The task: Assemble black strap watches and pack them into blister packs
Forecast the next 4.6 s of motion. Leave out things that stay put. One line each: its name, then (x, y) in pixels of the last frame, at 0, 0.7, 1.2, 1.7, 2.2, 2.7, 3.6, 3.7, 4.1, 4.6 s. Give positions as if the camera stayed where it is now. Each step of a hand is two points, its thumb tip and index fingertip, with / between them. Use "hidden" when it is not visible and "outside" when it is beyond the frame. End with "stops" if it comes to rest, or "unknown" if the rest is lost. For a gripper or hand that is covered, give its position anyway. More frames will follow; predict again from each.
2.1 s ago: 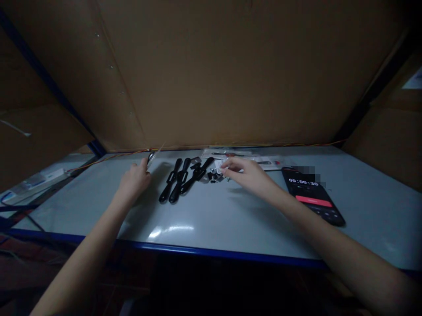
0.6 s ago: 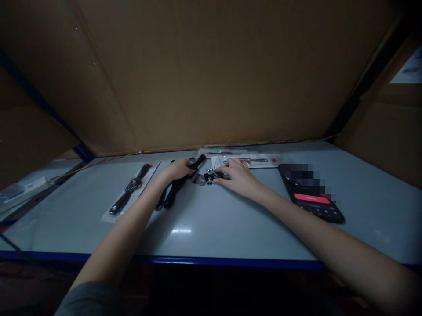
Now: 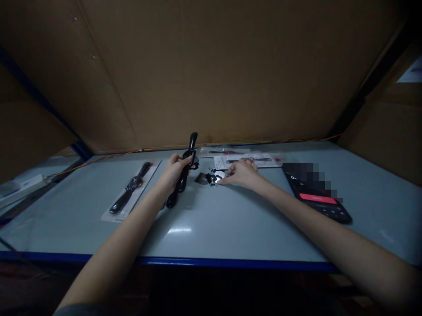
glossy black two-handled body: (188, 162) (199, 173) (212, 188) (202, 179) (198, 177) (193, 173) (195, 175) (197, 175) (201, 179) (205, 182)
flat silver metal plate: (220, 176) (220, 162) (212, 182) (199, 171) (196, 175) (191, 172) (193, 174) (195, 174) (198, 177) (202, 181)
small black cap plate: hidden (221, 174) (221, 174) (221, 174) (221, 174) (222, 173) (225, 177) (226, 174) (223, 165) (211, 178)
left hand: (193, 158)/(186, 161) (200, 166)/(207, 166) (217, 178)/(226, 181) (209, 177)/(212, 173) (202, 172)/(208, 171) (196, 168)/(201, 164) (198, 169)/(204, 167) (198, 168)/(206, 168) (202, 173)/(211, 172) (204, 173)/(215, 176)
right hand: (218, 181)/(228, 176) (223, 163)/(227, 164) (214, 186)/(216, 179) (222, 167)/(225, 162) (228, 180)/(229, 174) (220, 177)/(218, 173) (226, 183)/(227, 175) (226, 181)/(227, 172) (223, 168)/(220, 165) (217, 182)/(210, 181)

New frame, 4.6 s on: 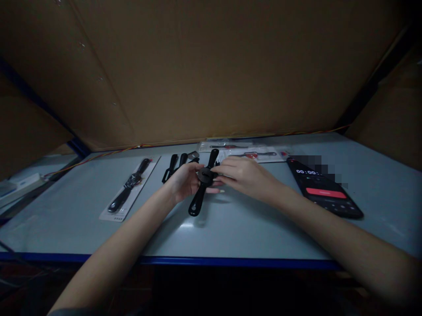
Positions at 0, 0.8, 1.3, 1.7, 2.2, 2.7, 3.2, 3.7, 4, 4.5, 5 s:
glossy black two-handled body: (206, 178) (208, 180) (207, 180) (204, 178) (207, 180) (212, 184) stops
small black cap plate: (213, 174) (210, 174) (206, 177) (204, 177) (210, 176) (214, 180) stops
small silver thumb screw: (237, 179) (237, 179) (237, 179) (237, 179) (236, 173) (218, 176) (218, 180) (216, 179) stops
left hand: (205, 168)/(216, 171) (208, 169)/(221, 170) (207, 168)/(217, 168) (209, 172)/(216, 171) (214, 186)/(219, 173) (219, 193)/(224, 178) (221, 199)/(225, 181) (222, 199)/(223, 182) (222, 192)/(223, 178) (220, 190)/(225, 177) (218, 187)/(221, 174)
right hand: (219, 177)/(211, 177) (215, 177)/(209, 169) (215, 181)/(206, 171) (238, 171)/(238, 167) (236, 176)/(237, 174) (223, 178)/(219, 180) (222, 185)/(222, 189) (220, 182)/(217, 187) (221, 181)/(212, 181) (220, 181)/(209, 178) (221, 179)/(213, 179)

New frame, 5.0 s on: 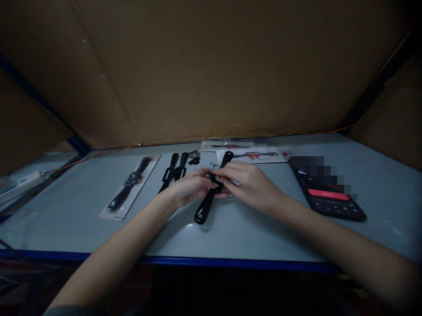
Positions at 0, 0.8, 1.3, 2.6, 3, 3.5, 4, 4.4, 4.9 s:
left hand: (218, 188)/(221, 174) (218, 188)/(223, 173) (218, 189)/(221, 174) (215, 180)/(220, 172) (215, 174)/(220, 172) stops
right hand: (222, 179)/(213, 179) (220, 180)/(218, 182) (220, 182)/(221, 184) (223, 174)/(222, 178) (221, 174)/(221, 178) (221, 174)/(221, 181) (221, 175)/(220, 180) (223, 173)/(221, 175) (223, 173)/(221, 176)

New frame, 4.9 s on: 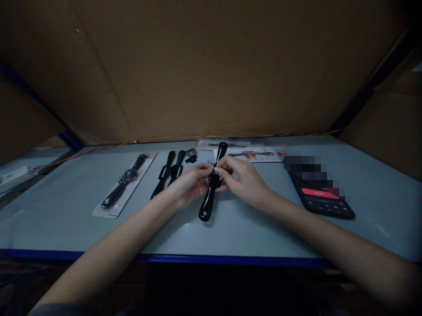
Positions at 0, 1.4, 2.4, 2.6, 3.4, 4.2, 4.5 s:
left hand: (214, 172)/(217, 169) (212, 169)/(217, 168) (211, 169)/(217, 166) (212, 172)/(217, 166) (220, 189)/(220, 173) (218, 188)/(219, 170) (217, 186)/(219, 169)

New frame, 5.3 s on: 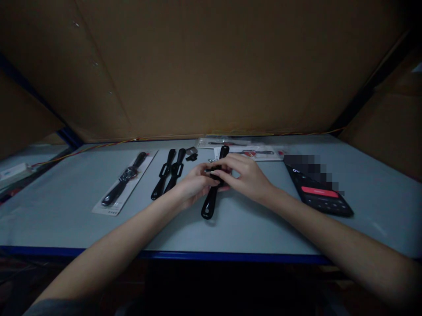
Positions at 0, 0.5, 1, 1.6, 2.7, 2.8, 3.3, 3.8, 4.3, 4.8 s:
right hand: (217, 173)/(213, 170) (217, 171)/(215, 171) (218, 173)/(211, 168) (217, 172)/(213, 172) (215, 175)/(214, 168) (215, 174)/(215, 169) (215, 171)/(214, 170) (215, 172)/(217, 171) (214, 175)/(215, 170) (218, 168)/(223, 176)

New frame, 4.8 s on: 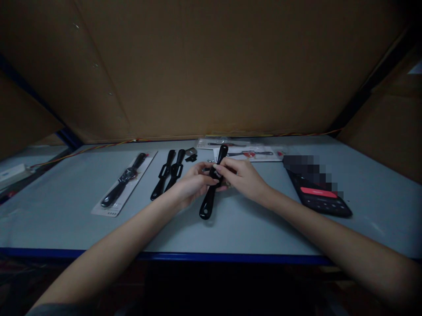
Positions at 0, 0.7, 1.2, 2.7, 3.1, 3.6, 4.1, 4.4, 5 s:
right hand: (217, 169)/(222, 177) (216, 169)/(223, 180) (216, 175)/(223, 176) (215, 175)/(219, 175) (217, 174)/(217, 173) (217, 172)/(221, 179) (217, 177)/(217, 170) (219, 173)/(222, 182) (218, 176)/(221, 177)

